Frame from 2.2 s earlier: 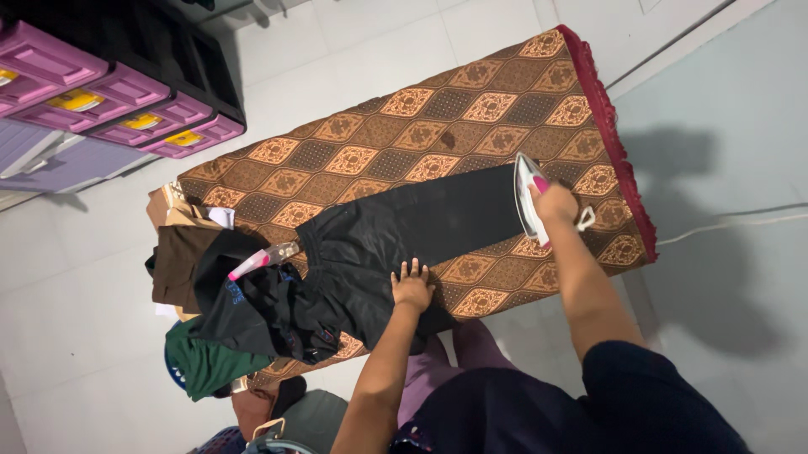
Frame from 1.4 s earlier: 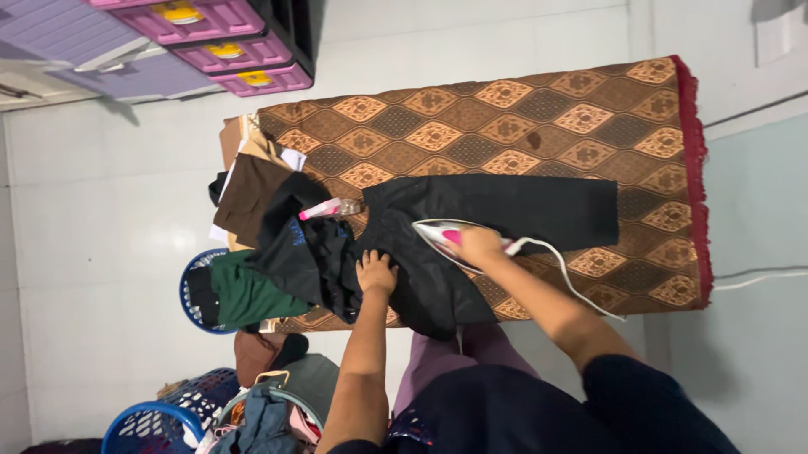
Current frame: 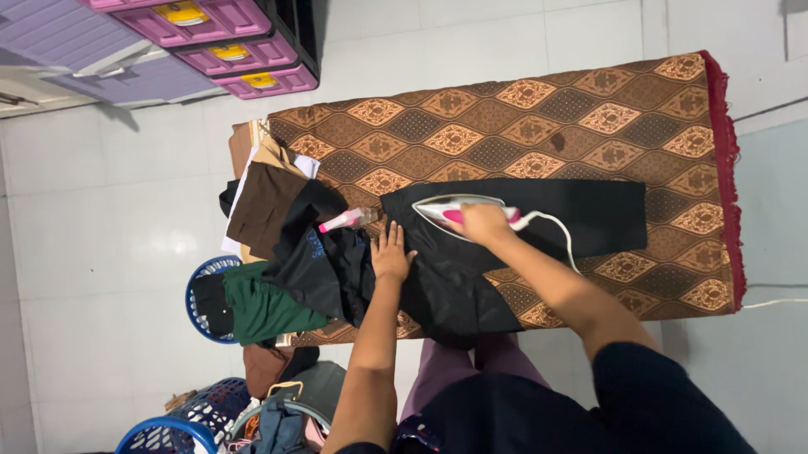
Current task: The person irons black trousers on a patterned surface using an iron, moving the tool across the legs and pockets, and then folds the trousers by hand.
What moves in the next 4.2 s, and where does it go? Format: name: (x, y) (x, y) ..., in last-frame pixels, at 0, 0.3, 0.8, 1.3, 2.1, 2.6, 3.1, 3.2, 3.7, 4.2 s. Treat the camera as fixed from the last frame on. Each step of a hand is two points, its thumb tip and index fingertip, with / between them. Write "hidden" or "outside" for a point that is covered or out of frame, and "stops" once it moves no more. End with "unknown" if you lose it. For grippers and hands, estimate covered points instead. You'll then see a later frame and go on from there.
white and pink iron: (460, 216) (462, 208) (497, 264) (474, 200) (521, 258) (485, 223) (502, 256) (517, 255) (615, 215) (696, 170)
left hand: (415, 253)/(398, 226) (417, 252)/(396, 225) (426, 256)/(401, 228) (434, 270)/(418, 236) (434, 266)/(418, 233) (434, 266)/(419, 232) (431, 267)/(417, 234) (431, 266)/(418, 234) (433, 265)/(414, 237) (424, 262)/(397, 237)
right hand: (446, 223)/(466, 215) (443, 208)/(461, 203) (482, 258)/(501, 255) (460, 201)/(477, 197) (512, 253)/(528, 258) (470, 228)/(488, 223) (490, 263)/(505, 257) (504, 261)/(520, 257) (609, 208)/(626, 215) (686, 171)/(701, 184)

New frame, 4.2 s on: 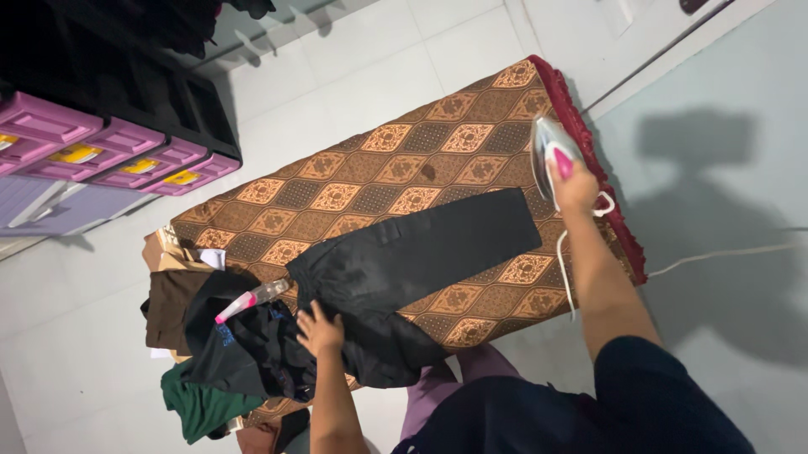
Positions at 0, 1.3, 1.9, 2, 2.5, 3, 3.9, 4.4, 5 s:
white and pink iron: (555, 164) (564, 208) (564, 208) (564, 208) (564, 208) (564, 208) (564, 208) (564, 208) (540, 184)
black trousers: (385, 271) (395, 287) (435, 272) (428, 273) (429, 294) (369, 187) (388, 248) (384, 254) (376, 258)
left hand: (340, 313)/(309, 297) (359, 329)/(373, 319) (418, 359)/(425, 345) (394, 369)/(405, 347) (307, 319)/(310, 315) (195, 227)/(217, 210) (322, 297)/(324, 304) (306, 317)/(300, 320) (428, 316)/(420, 290)
right hand: (547, 168)/(567, 175) (484, 346)/(483, 332) (432, 309)/(431, 291) (454, 297)/(453, 286) (581, 302)/(572, 289) (660, 177)/(644, 163) (530, 244)/(541, 251) (554, 238)/(583, 236) (533, 194)/(549, 190)

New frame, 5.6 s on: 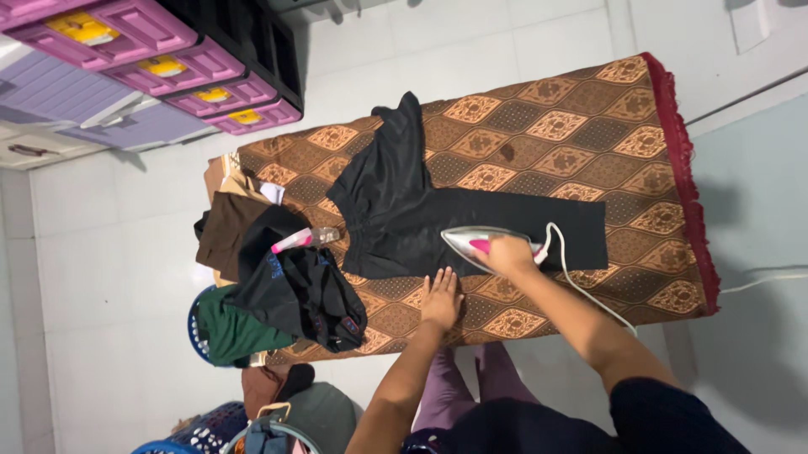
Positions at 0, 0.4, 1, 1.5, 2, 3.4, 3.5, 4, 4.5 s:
white and pink iron: (487, 248) (448, 210) (499, 271) (496, 240) (478, 207) (535, 214) (536, 207) (557, 256) (577, 260)
right hand: (470, 253)/(492, 247) (432, 210)/(451, 203) (483, 272)/(506, 272) (480, 238)/(500, 239) (464, 202)/(485, 203) (524, 205)/(544, 210) (524, 198)/(544, 207) (546, 249)/(564, 261) (567, 253)/(584, 264)

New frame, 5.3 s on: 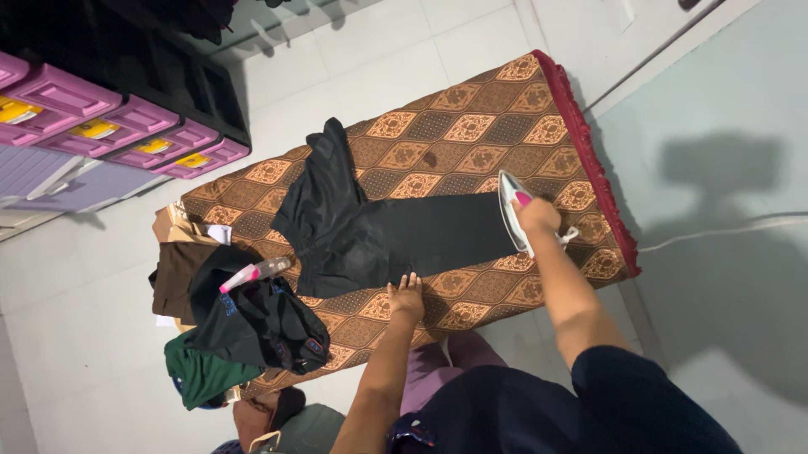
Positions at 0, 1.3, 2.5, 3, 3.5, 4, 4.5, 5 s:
white and pink iron: (520, 212) (346, 272) (368, 250) (339, 254) (385, 233) (337, 243) (388, 221) (376, 251)
black trousers: (379, 237) (363, 240) (350, 239) (339, 244) (339, 244) (339, 244) (339, 244) (355, 243)
left hand: (417, 302)/(418, 277) (299, 277)/(290, 280) (302, 267)/(297, 270) (316, 282)/(309, 272) (342, 296)/(327, 282) (348, 306)/(342, 286) (351, 310)/(343, 287) (306, 266)/(295, 267)
right hand: (510, 202)/(532, 211) (331, 283)/(350, 271) (351, 259)/(375, 246) (327, 265)/(345, 252) (369, 234)/(395, 227) (328, 262)/(343, 245) (373, 222)/(397, 213) (363, 250)/(391, 242)

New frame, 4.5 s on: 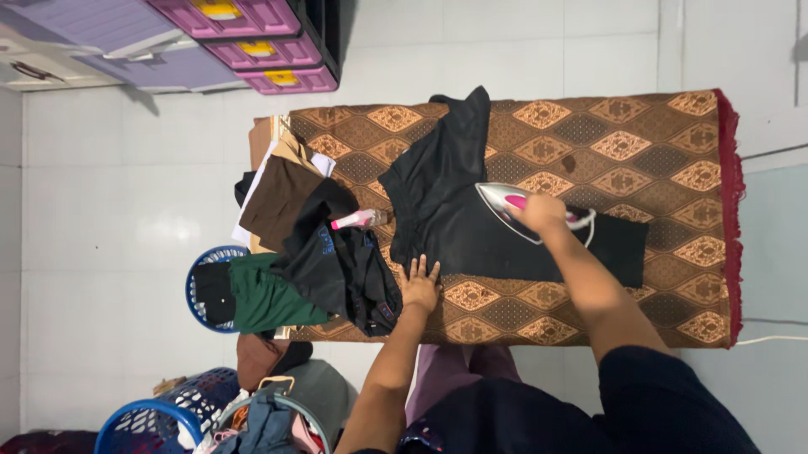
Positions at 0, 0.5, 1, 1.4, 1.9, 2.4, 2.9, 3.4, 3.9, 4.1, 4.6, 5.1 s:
white and pink iron: (518, 211) (500, 237) (479, 248) (460, 221) (488, 256) (522, 293) (548, 242) (609, 246) (662, 249) (663, 263) (695, 281) (509, 275)
left hand: (440, 286)/(437, 260) (417, 228)/(403, 224) (405, 208)/(398, 207) (405, 223)/(398, 221) (409, 234)/(394, 220) (435, 268)/(439, 256) (484, 294)/(489, 270) (490, 297)/(491, 271) (499, 295)/(491, 270) (499, 291)/(493, 271) (450, 258)/(432, 263) (397, 241)/(392, 245)
right hand: (504, 207)/(527, 206) (490, 232)/(516, 234) (462, 250)/(484, 245) (441, 224)/(460, 221) (469, 266)/(487, 263) (502, 299)/(520, 292) (525, 239)/(543, 244) (587, 237)/(602, 250) (645, 239)/(659, 258) (646, 251)/(660, 269) (678, 266)/(697, 289) (485, 277)/(502, 273)

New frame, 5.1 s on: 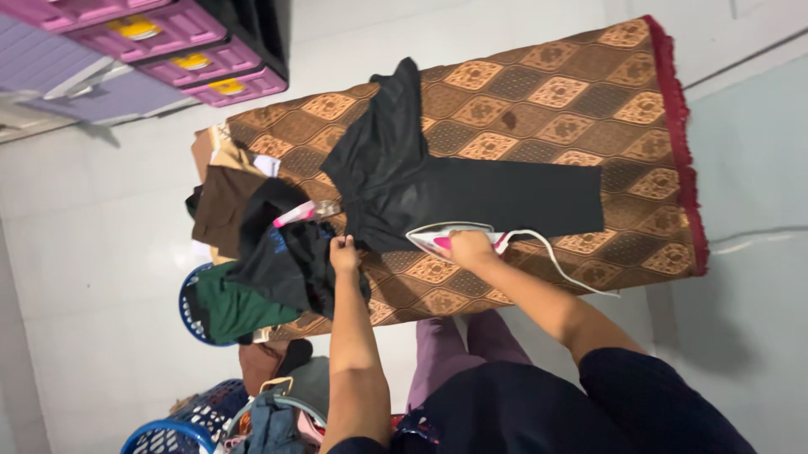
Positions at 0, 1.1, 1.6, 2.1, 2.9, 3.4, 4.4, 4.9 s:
white and pink iron: (452, 242) (472, 258) (688, 188) (687, 199) (682, 253) stops
black trousers: (432, 199) (428, 200) (419, 192) (431, 192) (468, 180) (463, 169) (489, 249) (505, 370)
left hand: (349, 227)/(346, 232) (349, 229)/(342, 237) (357, 226)/(357, 229) (374, 217)/(371, 216) (470, 230)/(465, 222) (423, 232)/(385, 204) (381, 356)/(389, 327) outside
right hand: (436, 248)/(455, 241) (467, 255)/(486, 260) (651, 192)/(665, 192) (641, 202)/(650, 201) (489, 214)/(481, 190) (519, 192)/(508, 193) (677, 296)/(655, 276) outside

